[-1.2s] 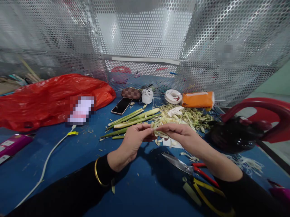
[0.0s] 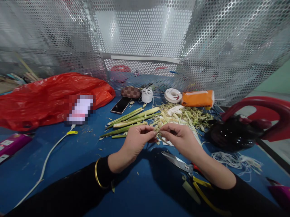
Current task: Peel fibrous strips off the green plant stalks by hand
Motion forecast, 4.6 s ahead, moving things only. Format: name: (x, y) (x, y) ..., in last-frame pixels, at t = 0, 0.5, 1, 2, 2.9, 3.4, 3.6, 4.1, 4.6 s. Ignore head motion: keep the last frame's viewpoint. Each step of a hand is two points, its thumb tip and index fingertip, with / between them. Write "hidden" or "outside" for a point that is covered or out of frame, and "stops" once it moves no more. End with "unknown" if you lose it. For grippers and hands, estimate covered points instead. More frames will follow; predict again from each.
short pale green stalk piece with split strips: (158, 132) (157, 137) (163, 143) (165, 146) (159, 135) (151, 132) (154, 132) (152, 133) (156, 133)
left hand: (160, 133)/(158, 132) (155, 138)/(162, 139) (157, 145)/(163, 148) (164, 150)/(168, 143) (160, 137)/(158, 134) (156, 129)/(154, 129) (158, 132)/(156, 131) (156, 128)/(153, 126) (157, 131)/(154, 126)
right hand: (161, 133)/(160, 136) (159, 133)/(158, 136) (164, 129)/(165, 133) (163, 126)/(164, 132) (163, 125)/(165, 131) (151, 138)/(149, 138) (152, 138)/(151, 141) (153, 144)/(154, 148) (151, 139)/(150, 145)

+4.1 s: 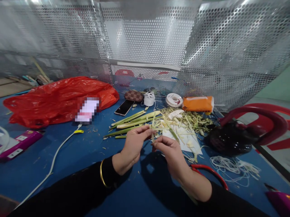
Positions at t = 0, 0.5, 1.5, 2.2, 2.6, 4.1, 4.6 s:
short pale green stalk piece with split strips: (154, 134) (157, 134) (156, 131) (156, 130) (156, 131) (158, 139) (160, 144)
left hand: (157, 130)/(154, 128) (159, 133)/(156, 128) (156, 131)/(154, 126) (156, 132)/(153, 127) (157, 132)/(155, 128) (163, 139)/(163, 143) (163, 146)/(163, 151)
right hand: (154, 144)/(155, 148) (152, 140)/(151, 145) (160, 132)/(160, 134) (163, 132)/(164, 137) (161, 132)/(161, 136) (159, 134)/(159, 138) (162, 135)/(162, 140)

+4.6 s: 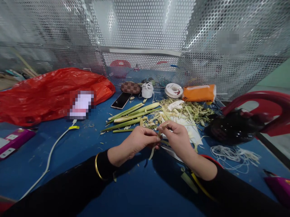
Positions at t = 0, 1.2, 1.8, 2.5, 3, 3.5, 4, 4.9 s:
short pale green stalk piece with split strips: (159, 137) (155, 128) (157, 130) (159, 131) (159, 136) (160, 137) (158, 130) (157, 129)
left hand: (162, 139)/(162, 144) (160, 136)/(156, 125) (160, 131)/(156, 129) (160, 131)/(155, 131) (162, 136)/(159, 142) (163, 137)/(161, 143) (160, 130)/(160, 135) (157, 129)/(160, 134)
right hand: (160, 127)/(161, 133) (157, 129)/(159, 133) (159, 127)/(160, 128) (158, 127)/(161, 127) (157, 129)/(160, 131) (157, 128)/(158, 130) (159, 125)/(162, 130) (161, 120)/(162, 129)

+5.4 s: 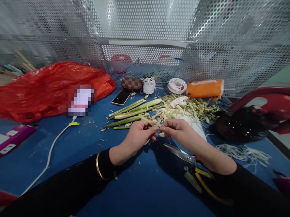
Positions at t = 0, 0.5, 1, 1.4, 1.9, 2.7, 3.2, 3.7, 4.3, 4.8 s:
short pale green stalk piece with split strips: (158, 127) (158, 124) (160, 130) (160, 133) (161, 137) (155, 125) (156, 125) (154, 123) (155, 126) (159, 130)
left hand: (159, 128)/(158, 128) (158, 125)/(158, 129) (164, 133)/(161, 134) (162, 139)/(166, 144) (166, 140)/(164, 145) (159, 126)/(158, 123) (159, 127)/(157, 123) (156, 121)/(156, 119) (157, 125)/(154, 124) (162, 131)/(163, 134)
right hand: (160, 128)/(164, 135) (161, 122)/(163, 129) (163, 123)/(166, 131) (158, 129)/(160, 133) (161, 127)/(164, 132) (154, 130)/(153, 137) (156, 133)/(161, 141) (162, 120)/(162, 127) (162, 125)/(163, 131) (162, 122)/(162, 126)

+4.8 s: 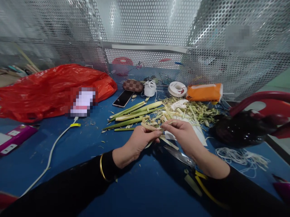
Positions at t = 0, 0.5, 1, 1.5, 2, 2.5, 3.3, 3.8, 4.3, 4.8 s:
short pale green stalk piece with split strips: (160, 132) (157, 125) (157, 124) (157, 125) (157, 125) (157, 126) (155, 125) (155, 128) (159, 133) (156, 131)
left hand: (163, 133)/(163, 136) (158, 123)/(158, 125) (156, 125)/(155, 125) (158, 124)/(156, 124) (158, 126)/(157, 126) (155, 125)/(157, 127) (152, 121)/(159, 122) (160, 128)/(161, 129) (163, 134)/(167, 137) (161, 132)/(162, 134)
right hand: (163, 125)/(163, 128) (162, 125)/(157, 128) (162, 128)/(164, 135) (160, 128)/(157, 131) (160, 128)/(159, 132) (164, 128)/(160, 130) (165, 127)/(158, 127) (164, 125)/(162, 128) (165, 124)/(166, 127) (162, 129)/(163, 133)

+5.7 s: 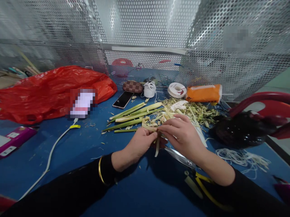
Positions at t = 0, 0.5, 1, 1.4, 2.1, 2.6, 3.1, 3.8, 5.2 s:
short pale green stalk piece with split strips: (157, 132) (159, 133) (161, 143) (160, 138) (157, 130) (155, 129) (154, 128) (155, 129) (157, 130)
left hand: (165, 133)/(168, 136) (167, 133)/(167, 140) (164, 148)/(169, 157) (164, 144)/(167, 149) (160, 130)/(163, 132) (157, 130)/(160, 128) (160, 127)/(159, 131) (161, 131)/(159, 131) (160, 132)/(161, 132)
right hand: (165, 129)/(158, 132) (165, 130)/(162, 134) (158, 135)/(158, 136) (161, 132)/(163, 136) (163, 130)/(162, 132) (162, 132)/(159, 135) (162, 135)/(157, 137) (158, 140)/(154, 143) (161, 130)/(164, 137)

